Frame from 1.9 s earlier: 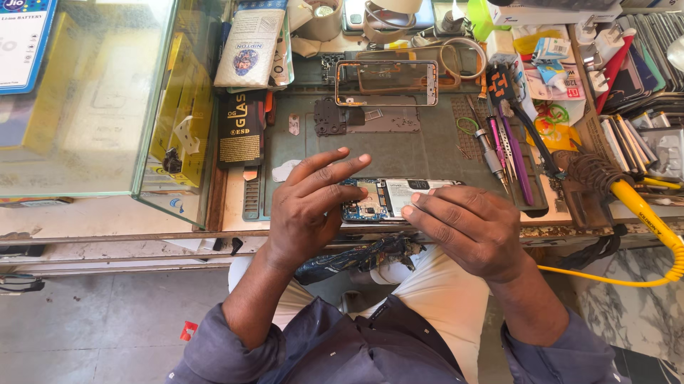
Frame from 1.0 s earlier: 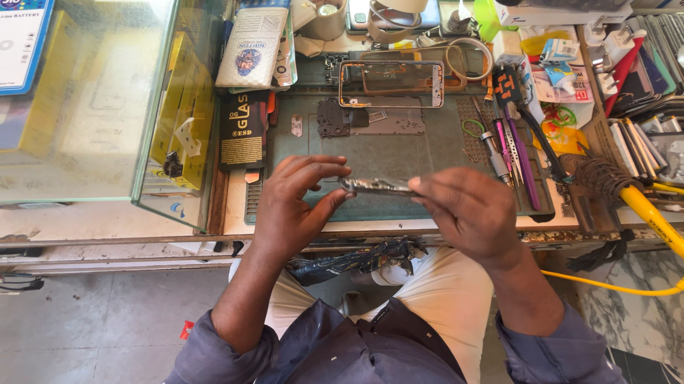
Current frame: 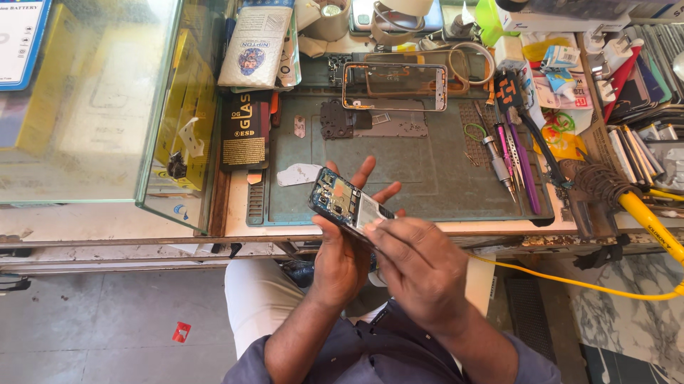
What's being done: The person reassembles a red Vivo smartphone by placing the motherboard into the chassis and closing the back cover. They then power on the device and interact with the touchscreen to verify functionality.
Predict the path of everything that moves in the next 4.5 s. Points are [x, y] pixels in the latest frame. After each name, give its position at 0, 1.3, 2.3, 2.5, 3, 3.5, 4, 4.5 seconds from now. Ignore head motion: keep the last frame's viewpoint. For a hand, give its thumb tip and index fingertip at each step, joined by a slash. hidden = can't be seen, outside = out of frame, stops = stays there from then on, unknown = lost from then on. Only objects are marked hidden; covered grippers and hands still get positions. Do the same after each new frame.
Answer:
Vivo smartphone: [361, 211] [391, 207] [392, 198] [390, 197] [399, 181] [389, 177] [388, 180] [382, 181]
left hand: [314, 222]/[330, 160] [334, 178]/[360, 182] [367, 219]/[354, 145] [368, 192]/[359, 165] [352, 155]/[350, 170] [344, 148]/[340, 162] [331, 179]/[323, 144] [331, 185]/[319, 151]
right hand: [375, 246]/[371, 228] [396, 246]/[395, 202] [406, 238]/[397, 195] [411, 229]/[393, 191] [442, 182]/[405, 171] [415, 183]/[412, 162] [403, 184]/[401, 168] [398, 185]/[404, 163]

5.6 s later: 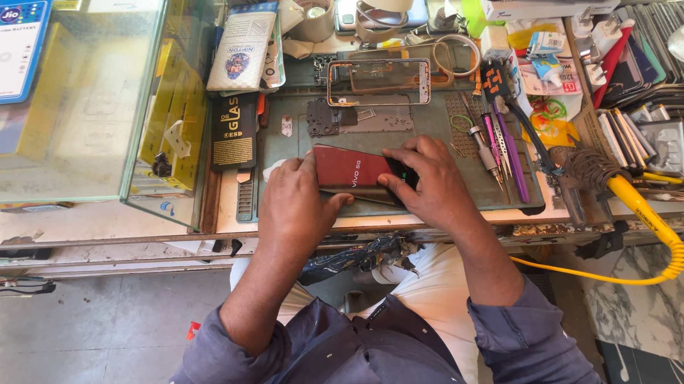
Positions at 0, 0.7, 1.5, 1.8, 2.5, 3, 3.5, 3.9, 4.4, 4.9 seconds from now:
Vivo smartphone: [363, 174] [360, 175] [354, 208] stops
left hand: [347, 202]/[314, 159] [345, 200]/[312, 166] [377, 284]/[374, 273] [387, 286]/[386, 270] [385, 325]/[387, 308] [396, 333]/[390, 324] [394, 314]/[383, 302] [381, 297]/[368, 281] [307, 279]/[297, 267] [276, 200]/[262, 178]
right hand: [381, 181]/[388, 153] [373, 200]/[384, 152] [417, 170]/[425, 164] [400, 182]/[410, 166] [397, 247]/[406, 190] [522, 344]/[569, 293] [389, 339]/[425, 267] [378, 277]/[397, 199] [342, 244]/[347, 188] [343, 233]/[347, 182]

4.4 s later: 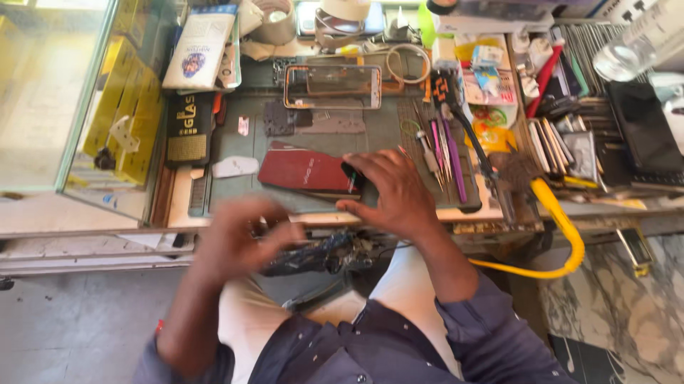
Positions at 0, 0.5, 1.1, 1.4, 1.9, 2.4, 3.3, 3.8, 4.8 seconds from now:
white paper scrap: [235, 166] [235, 166] [235, 166] [235, 166] [235, 166] [235, 166] hidden hidden [290, 149]
left hand: [302, 232]/[293, 222] [280, 158]/[269, 136] [293, 144]/[288, 130] [306, 144]/[303, 131] [281, 126]/[291, 121] [286, 130]/[296, 130] [304, 138]/[305, 141] [305, 139]/[305, 143] [284, 151]/[288, 120]
right hand: [339, 207]/[349, 154] [341, 199]/[349, 151] [366, 199]/[378, 147] [379, 200]/[394, 151] [386, 196]/[411, 170] [383, 200]/[403, 167] [389, 184]/[407, 168] stops

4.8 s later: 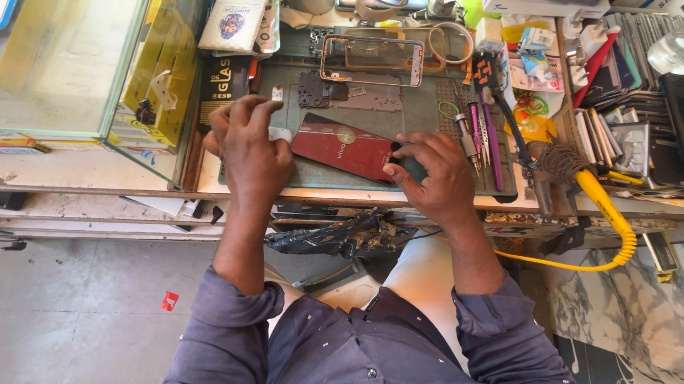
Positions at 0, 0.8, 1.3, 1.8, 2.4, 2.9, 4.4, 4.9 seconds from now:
white paper scrap: [278, 134] [315, 159] [340, 175] [345, 175] [511, 56] [489, 66] stops
left hand: [274, 140]/[277, 107] [309, 139]/[308, 118] [327, 174]/[326, 165] [330, 182]/[330, 168] [312, 136]/[308, 135] stops
right hand: [382, 169]/[400, 157] [389, 169]/[398, 152] [377, 220]/[360, 184] [374, 223]/[353, 183] [480, 96]/[503, 69] [479, 100]/[493, 80] [507, 217]/[514, 205] [485, 225]/[482, 213]

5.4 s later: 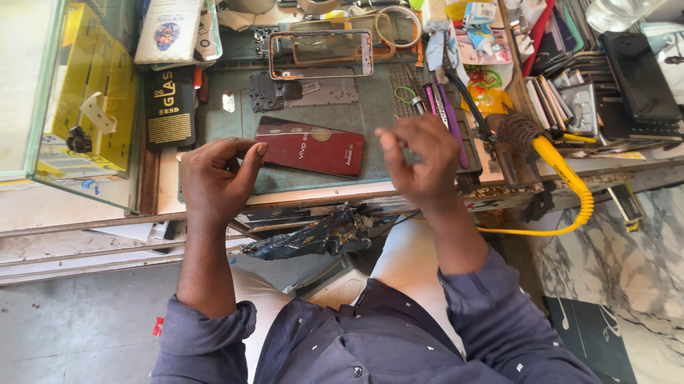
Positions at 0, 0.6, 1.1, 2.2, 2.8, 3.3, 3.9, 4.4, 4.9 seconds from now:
left hand: [263, 144]/[258, 146] [258, 145]/[253, 146] [257, 145]/[253, 148] [251, 151]/[256, 144] [263, 153]/[260, 147] [263, 152]/[260, 147] [262, 149]/[258, 146] stops
right hand: [387, 135]/[384, 135] [357, 130]/[372, 139] [354, 133]/[367, 141] [352, 137]/[363, 142] [353, 136]/[364, 142] [353, 136]/[363, 140] [354, 139]/[357, 132] [417, 289]/[419, 277] [416, 293]/[411, 288]

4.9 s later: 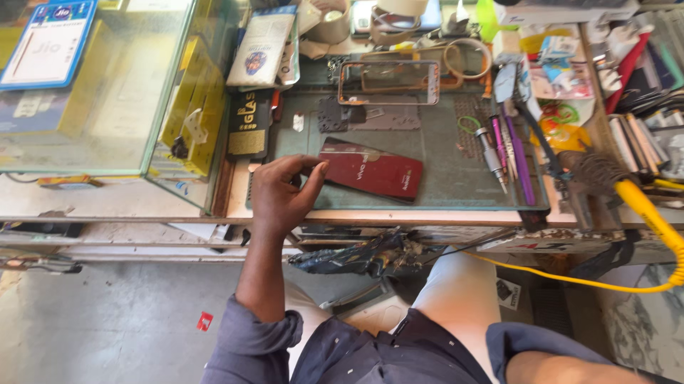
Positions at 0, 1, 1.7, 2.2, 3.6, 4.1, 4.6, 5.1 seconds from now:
left hand: [325, 165]/[320, 164] [327, 166]/[323, 165] [324, 168]/[321, 166] [326, 168]/[322, 165] [281, 168]/[292, 140] [191, 205]/[217, 127] [211, 185]/[233, 120] [223, 172]/[223, 117]
right hand: [469, 331]/[464, 325] [395, 176]/[403, 175] [398, 169]/[406, 170] stops

